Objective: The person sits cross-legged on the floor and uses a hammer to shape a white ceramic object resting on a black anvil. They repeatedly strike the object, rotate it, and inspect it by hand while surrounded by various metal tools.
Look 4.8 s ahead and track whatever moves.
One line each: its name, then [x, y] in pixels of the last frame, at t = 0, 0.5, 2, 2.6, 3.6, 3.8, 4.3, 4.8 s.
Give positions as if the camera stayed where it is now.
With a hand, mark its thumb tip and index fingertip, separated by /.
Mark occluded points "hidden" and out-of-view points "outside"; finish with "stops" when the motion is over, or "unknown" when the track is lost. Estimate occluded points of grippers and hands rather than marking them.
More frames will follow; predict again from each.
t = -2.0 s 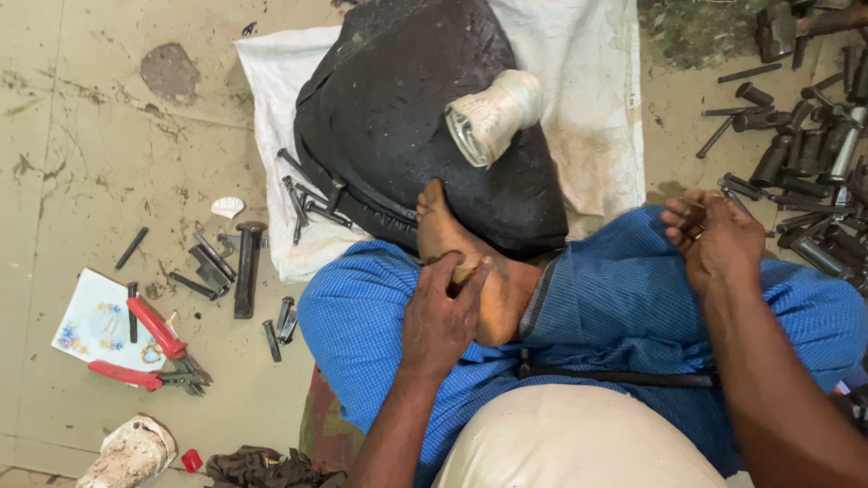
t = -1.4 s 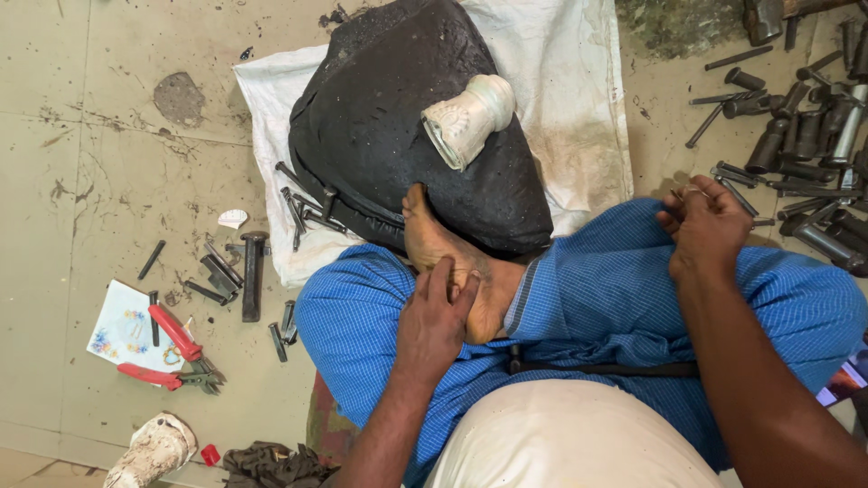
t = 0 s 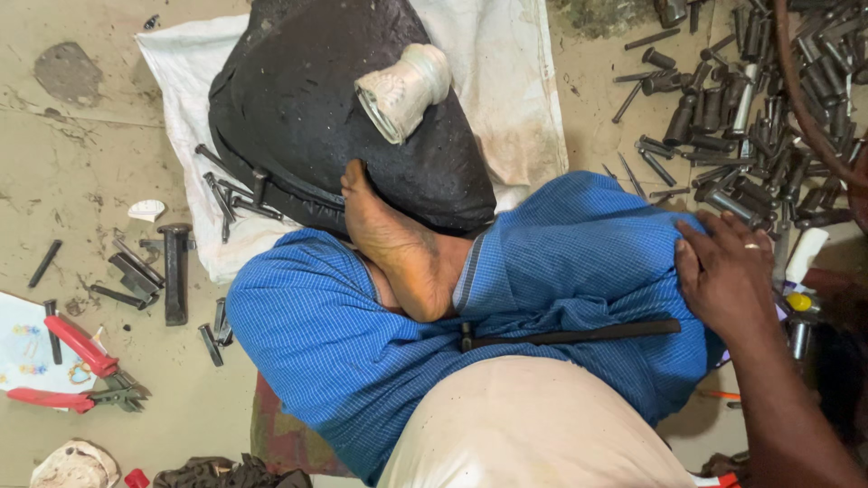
small black-handled hammer: [563, 335] [560, 362] [534, 322] [461, 282] [463, 281] [459, 278] [445, 324] [511, 287]
left hand: [502, 409]/[530, 373] [304, 330]/[266, 302] [292, 308]/[254, 291] [295, 315]/[257, 302] [286, 314]/[249, 299] [288, 315]/[250, 300] [288, 314]/[250, 299] [220, 307]/[201, 293]
right hand: [684, 244]/[685, 222] [574, 371]/[544, 348] [573, 340]/[572, 325] [495, 297]/[488, 271] [493, 289]/[484, 267] [488, 287]/[480, 267] [486, 333]/[475, 301] [543, 307]/[535, 277]

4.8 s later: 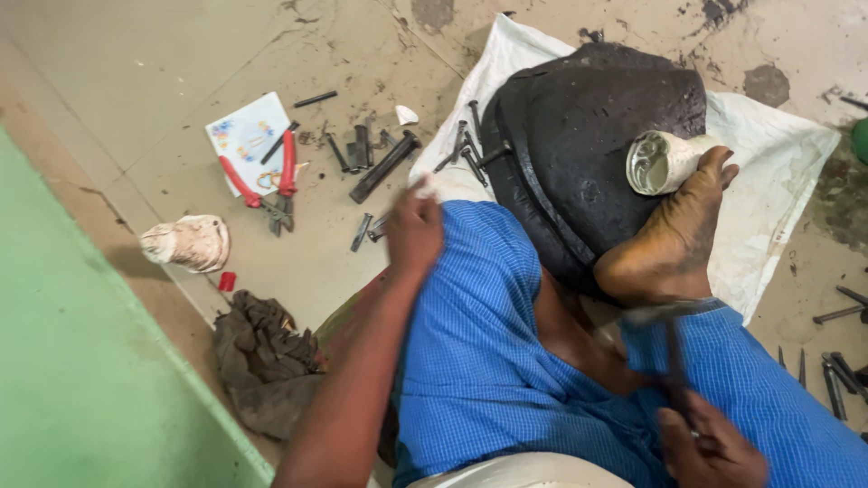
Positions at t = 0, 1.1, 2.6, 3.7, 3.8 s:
small black-handled hammer: [674, 373] [808, 369] hidden outside [861, 273]
left hand: [432, 202]/[426, 183] [427, 150]/[428, 149] [323, 175]/[319, 169] [659, 141]/[671, 126] [684, 145]/[690, 130]
right hand: [668, 416]/[677, 387] [770, 383]/[774, 374] [769, 394]/[773, 388] [848, 335]/[863, 326] [828, 316]/[867, 281]

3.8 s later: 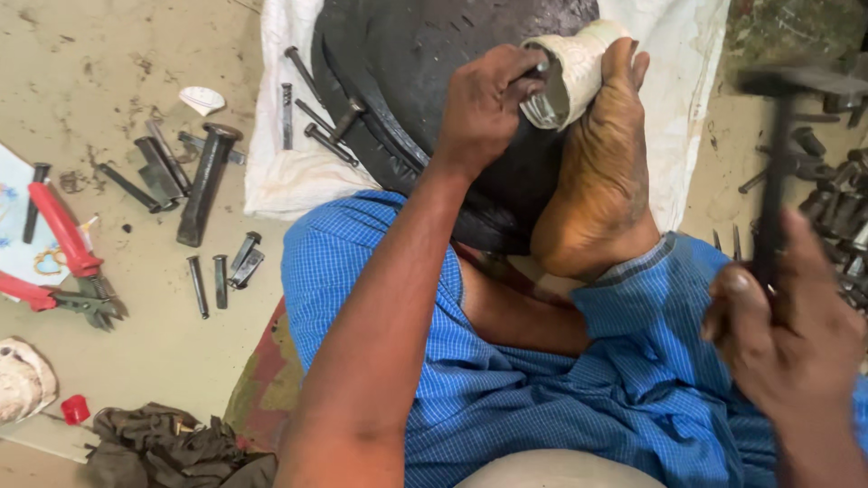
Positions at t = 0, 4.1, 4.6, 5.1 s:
small black-handled hammer: [772, 210] [637, 142] [637, 134] [641, 130]
shiny round steel punch: [534, 70] hidden [538, 99] hidden
right hand: [745, 273]/[779, 216] [624, 176]/[613, 110] [630, 184]/[622, 129] [639, 193]/[628, 135]

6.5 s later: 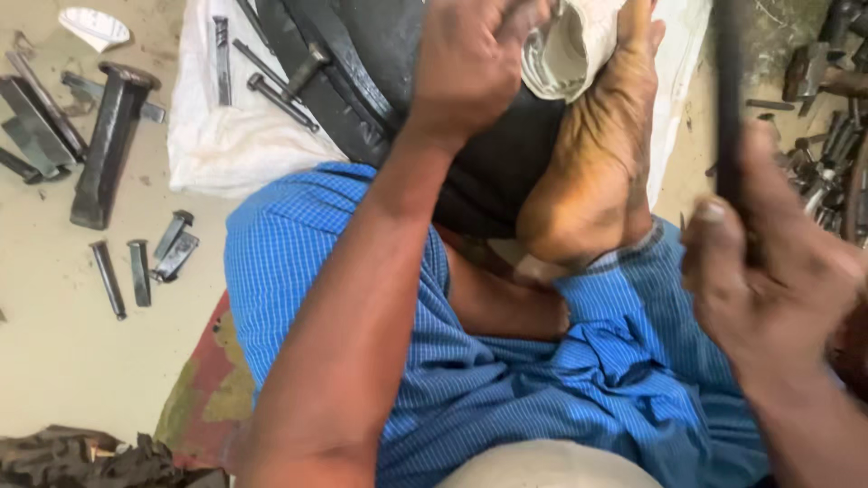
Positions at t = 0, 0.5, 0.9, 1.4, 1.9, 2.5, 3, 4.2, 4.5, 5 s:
small black-handled hammer: [730, 108] [735, 282] [761, 285] [795, 270] [793, 258] [791, 249] [819, 217] [663, 70] [675, 73] [670, 72]
flat steel chisel: [222, 61] [222, 61] [222, 61] [222, 61] [222, 61] [357, 32] [468, 9] [522, 40] [518, 36] [516, 42]
right hand: [705, 184]/[739, 109] [720, 327]/[754, 280] [741, 323]/[781, 274] [763, 329]/[809, 276] [635, 66]/[552, 3] [751, 277]/[780, 243] [784, 236]/[801, 207] [689, 168]/[687, 97] [667, 163]/[672, 96] [659, 160]/[666, 88]

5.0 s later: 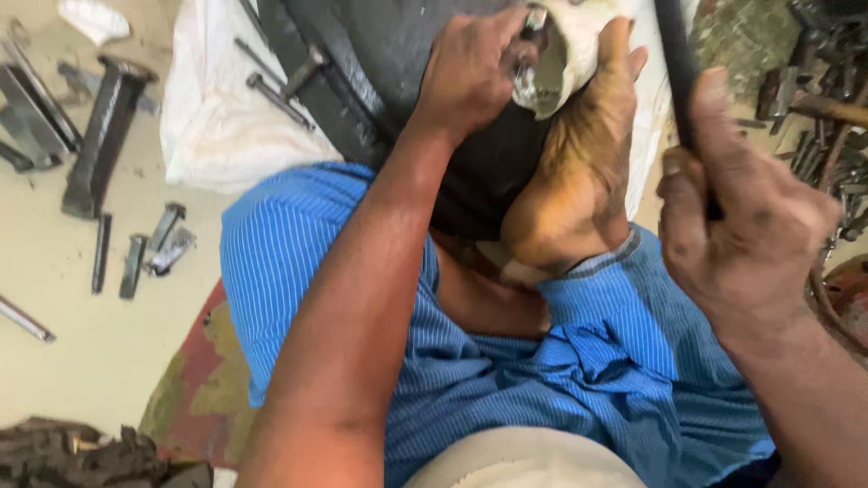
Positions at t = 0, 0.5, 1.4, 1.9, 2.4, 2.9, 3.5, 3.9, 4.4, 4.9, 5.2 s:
small black-handled hammer: [677, 65] [676, 60] [676, 62] [788, 89] [709, 60] [697, 43] [655, 36] [658, 49] [669, 75] [659, 72] [650, 75]
flat steel chisel: [533, 24] [533, 18] [528, 9] [555, 8] [552, 9] outside [541, 1] [543, 4] [557, 14] [577, 22] [560, 27]
left hand: [533, 35]/[533, 12] [533, 33]/[527, 21] [538, 13]/outside [548, 25]/[538, 15] [551, 26]/[549, 5] [545, 23]/[538, 5] [548, 26]/[550, 22] [536, 37]/outside [550, 13]/outside [567, 17]/outside [554, 24]/[552, 16]
right hand: [661, 152]/[673, 80] [664, 145]/[675, 76] [694, 149]/[728, 81] [710, 163]/[728, 83] [685, 148]/[697, 79] [689, 135]/[701, 65] [684, 118]/[694, 37] [682, 138]/[696, 65] [686, 157]/[705, 85] [710, 150]/[722, 82] [685, 160]/[696, 100]

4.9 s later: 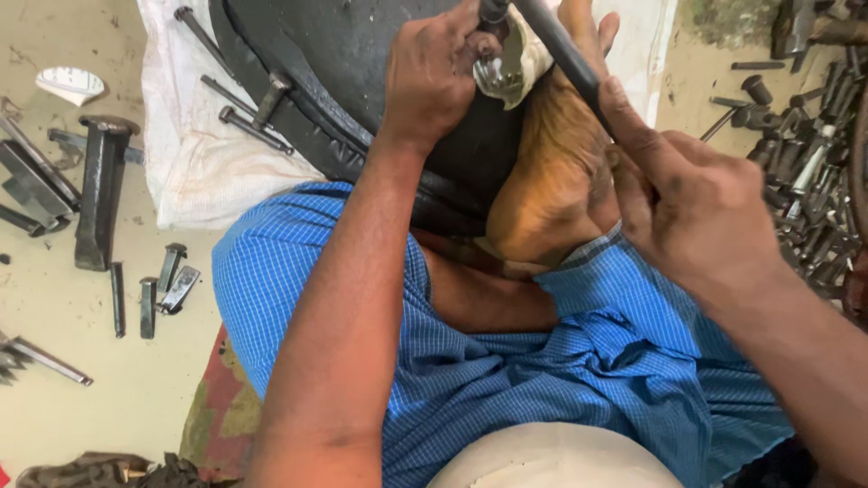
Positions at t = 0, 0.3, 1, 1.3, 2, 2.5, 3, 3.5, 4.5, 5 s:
white ceramic vase-shaped object: [518, 52] [518, 52] [518, 52] [518, 52] [534, 8] [733, 370] [708, 446] [661, 447] [675, 477] [637, 423]
small black-handled hammer: [575, 70] [570, 75] [638, 64] [745, 177] [674, 245] [832, 331] stops
flat steel chisel: [488, 38] [483, 43] [490, 31] [302, 45] [266, 171] stops
left hand: [496, 28]/[487, 9] [492, 34]/[490, 28] [477, 33]/[487, 31] [313, 44]/[284, 28] [548, 68]/outside [709, 437]/[736, 351] outside/[684, 421] outside/[662, 430] outside/[678, 449] outside/[694, 454]
right hand: [651, 136]/[640, 69] [631, 150]/[623, 89] [673, 123]/[681, 46] [753, 184]/[749, 141] [706, 231]/[697, 204] outside outside outside/[734, 388] outside/[810, 460] outside/[695, 357]

